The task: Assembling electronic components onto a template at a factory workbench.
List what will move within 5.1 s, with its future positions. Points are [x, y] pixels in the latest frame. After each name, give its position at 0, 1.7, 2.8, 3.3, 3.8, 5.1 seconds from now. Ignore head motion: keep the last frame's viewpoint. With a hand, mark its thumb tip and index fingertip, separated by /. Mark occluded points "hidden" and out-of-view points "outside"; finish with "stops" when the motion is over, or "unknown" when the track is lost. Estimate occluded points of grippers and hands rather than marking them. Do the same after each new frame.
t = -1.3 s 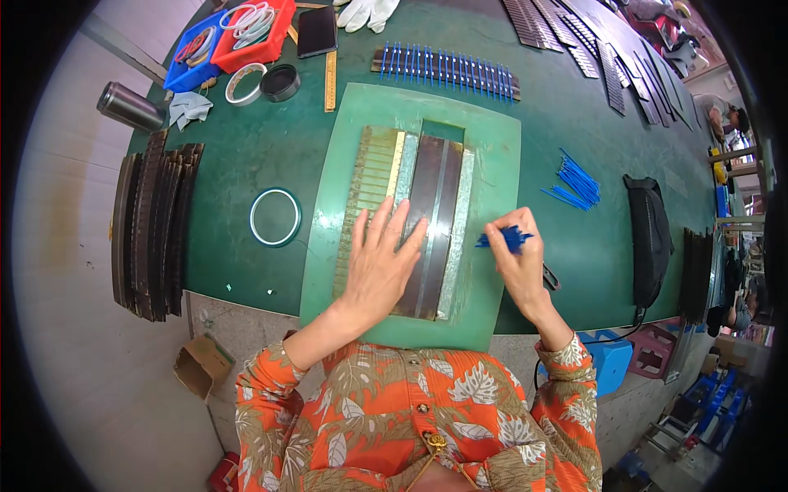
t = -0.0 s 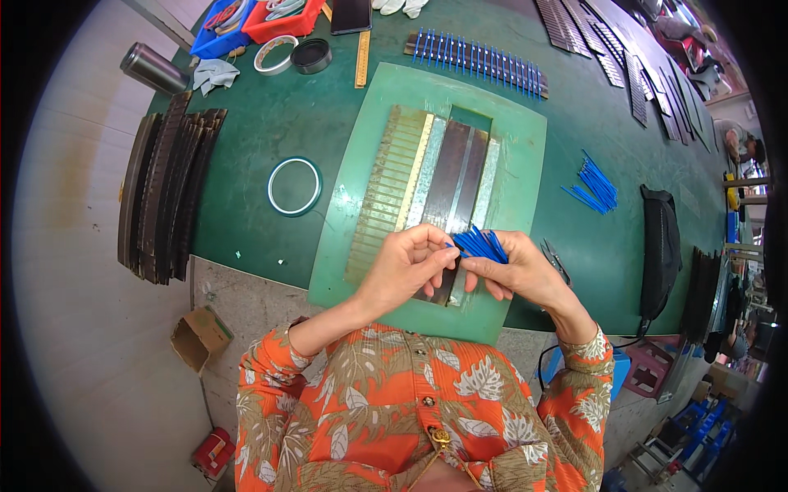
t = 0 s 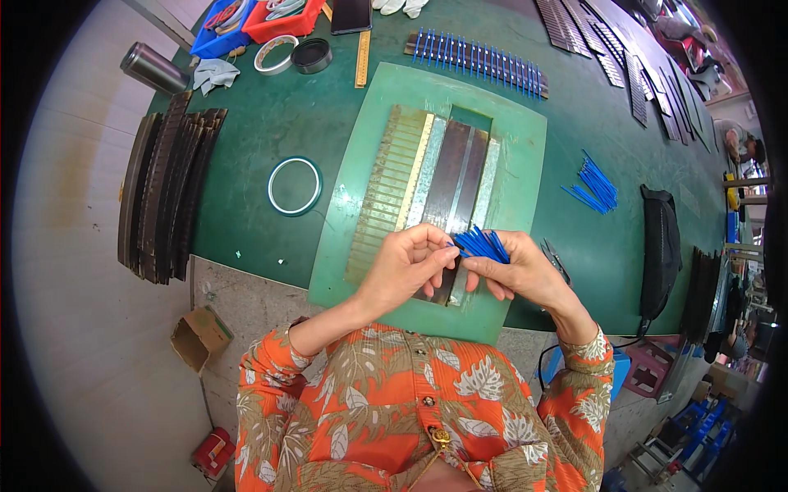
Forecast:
bundle of blue sleeved components: [483, 246] hidden [490, 170] [481, 136] [481, 135] [480, 143]
blue sleeved component: hidden hidden [467, 166] [455, 134] [455, 135] [454, 128]
left hand: [453, 249]/[453, 248] [423, 135]/[427, 126] [450, 172]/[449, 180] [419, 143]/[419, 138] [421, 146]/[427, 136] [418, 156]/[418, 149]

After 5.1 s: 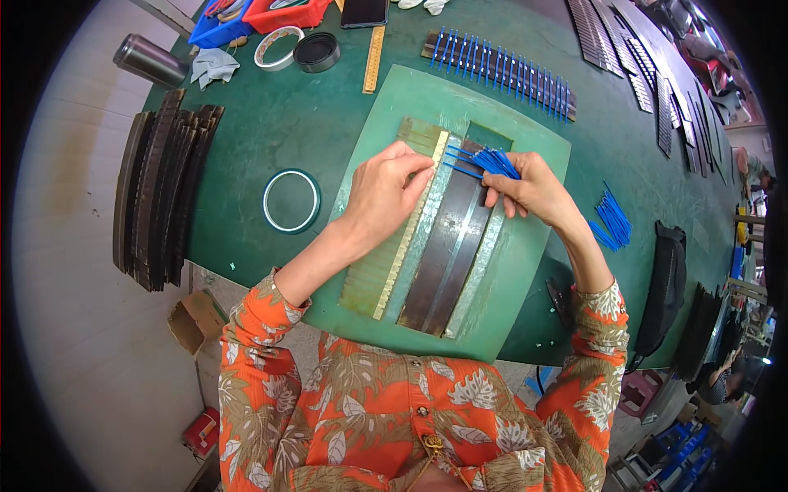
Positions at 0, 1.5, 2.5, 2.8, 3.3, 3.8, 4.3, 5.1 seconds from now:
bundle of blue sleeved components: [496, 164] [490, 191] [522, 190] [496, 217] [493, 179] [495, 177] [486, 186] [521, 192]
blue sleeved component: hidden [460, 202] [469, 182] stops
blue sleeved component: hidden hidden hidden [468, 233] [459, 189] [460, 187] [455, 194] [455, 194]
left hand: [428, 172]/[428, 164] [437, 198]/[435, 195] [452, 202]/[460, 186] [456, 222]/[452, 224] [424, 191]/[423, 182] [419, 200]/[441, 182] [423, 197]/[429, 184] [424, 214]/[439, 192]
right hand: [485, 178]/[489, 189] [481, 206]/[482, 213] [513, 198]/[515, 211] [487, 230]/[492, 240] [484, 193]/[483, 198] [487, 190]/[486, 194] [477, 201]/[482, 209] [506, 207]/[510, 213]

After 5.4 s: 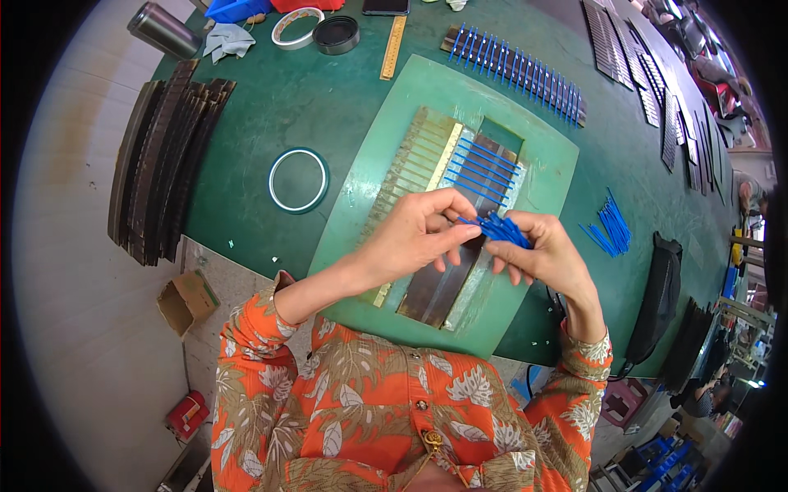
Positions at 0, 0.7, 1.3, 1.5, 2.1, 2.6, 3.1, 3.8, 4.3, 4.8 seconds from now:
bundle of blue sleeved components: [504, 230] [489, 215] [494, 193] [497, 193] [492, 235] [493, 217] [493, 202] [487, 232] [491, 212] [518, 211]
blue sleeved component: hidden [453, 219] [461, 195] [465, 197] stops
blue sleeved component: hidden hidden hidden hidden [462, 245] [458, 207] stops
blue sleeved component: hidden hidden hidden hidden hidden hidden hidden [451, 237] [455, 213] [466, 217]
left hand: [474, 231]/[477, 220] [439, 215]/[439, 212] [423, 205]/[434, 191] [422, 210]/[443, 189] [441, 235]/[440, 237] [421, 210]/[422, 201] [420, 216]/[439, 197] [427, 229]/[424, 232] [418, 220]/[419, 210] [415, 226]/[435, 205]
right hand: [491, 242]/[497, 246] [478, 228]/[481, 238] [487, 204]/[489, 214] [489, 205]/[490, 215] [483, 250]/[484, 259] unknown

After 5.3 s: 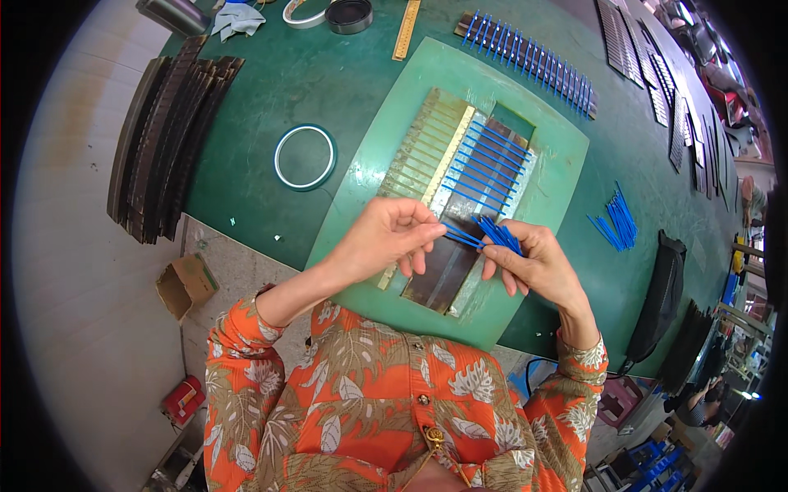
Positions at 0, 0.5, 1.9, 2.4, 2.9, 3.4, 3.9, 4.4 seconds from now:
bundle of blue sleeved components: [499, 235] [498, 206] [486, 212] [523, 227] [479, 242] [486, 219] [517, 235] [480, 262]
blue sleeved component: [463, 240] [462, 206] [470, 200] stops
blue sleeved component: hidden hidden [453, 210] [470, 220] [465, 211] stops
blue sleeved component: hidden hidden hidden hidden [443, 245] [448, 219] [464, 223] [461, 221]
left hand: [442, 230]/[438, 235] [423, 212]/[424, 196] [417, 220]/[432, 203] [429, 233]/[443, 208] [423, 239]/[418, 240] [414, 229]/[420, 214] [425, 241]/[442, 218] [420, 252]/[419, 252]
right hand: [485, 246]/[485, 255] [488, 216]/[487, 223] [473, 224]/[476, 227] [503, 237]/[506, 243] [467, 255]/[471, 263] [476, 231]/[477, 238] [496, 243]/[499, 252] [465, 273]/[470, 280]

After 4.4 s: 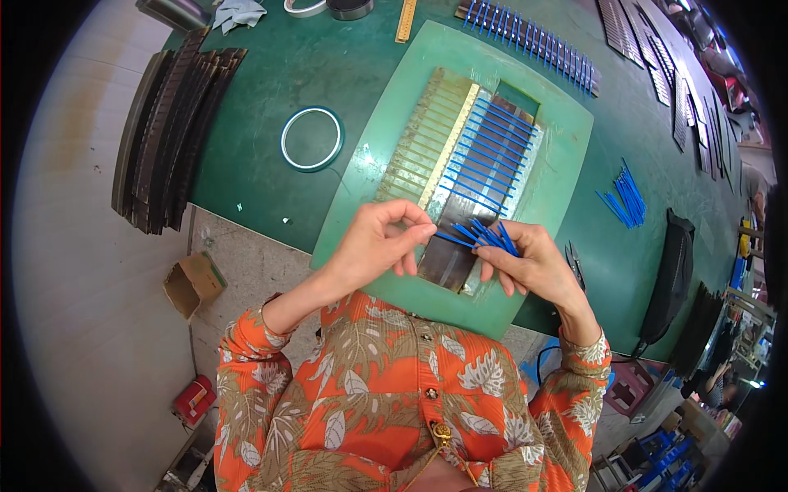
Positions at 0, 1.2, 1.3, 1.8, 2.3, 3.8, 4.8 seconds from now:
bundle of blue sleeved components: [494, 239] [510, 226] [501, 230] [491, 221] hidden [493, 219] [477, 235]
blue sleeved component: [456, 240] [457, 213] stops
left hand: [434, 230]/[432, 231] [439, 225]/[450, 206] [445, 230]/[454, 215] [416, 221]/[415, 214] [418, 222]/[433, 202] [407, 234]/[432, 213] [417, 236]/[415, 230]
right hand: [479, 250]/[485, 258] [500, 236]/[505, 250] [495, 239]/[501, 254] [476, 232]/[479, 240] unknown

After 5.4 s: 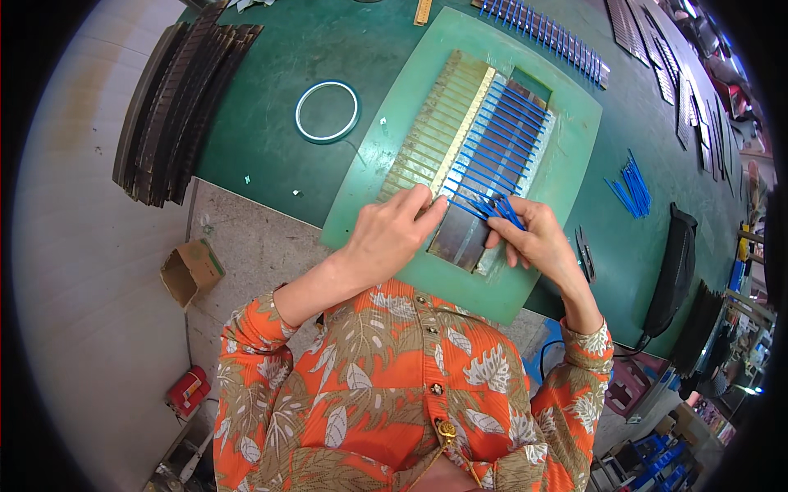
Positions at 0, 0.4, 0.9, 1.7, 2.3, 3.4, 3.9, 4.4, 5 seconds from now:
bundle of blue sleeved components: [504, 212] [503, 242] [498, 218] [508, 238] [495, 228] [489, 255] [494, 236] [497, 235] [473, 264]
blue sleeved component: hidden [477, 244] [456, 219] [463, 225] stops
blue sleeved component: hidden hidden hidden hidden hidden [446, 255] [451, 231] [459, 235] hidden
left hand: [417, 219]/[443, 199] [452, 243]/[457, 228] [420, 222]/[419, 212] [446, 239]/[450, 222] [419, 226]/[417, 219] [425, 252]/[423, 247] [414, 238]/[419, 226] [412, 243]/[434, 224] [456, 273]/[461, 262]
right hand: [494, 222]/[496, 230] [490, 247]/[493, 257] [482, 229]/[487, 238] [496, 244]/[500, 253] [475, 235]/[483, 248] [469, 265]/[470, 271] [476, 242]/[480, 252] [480, 243]/[484, 254] [454, 276]/[452, 229]

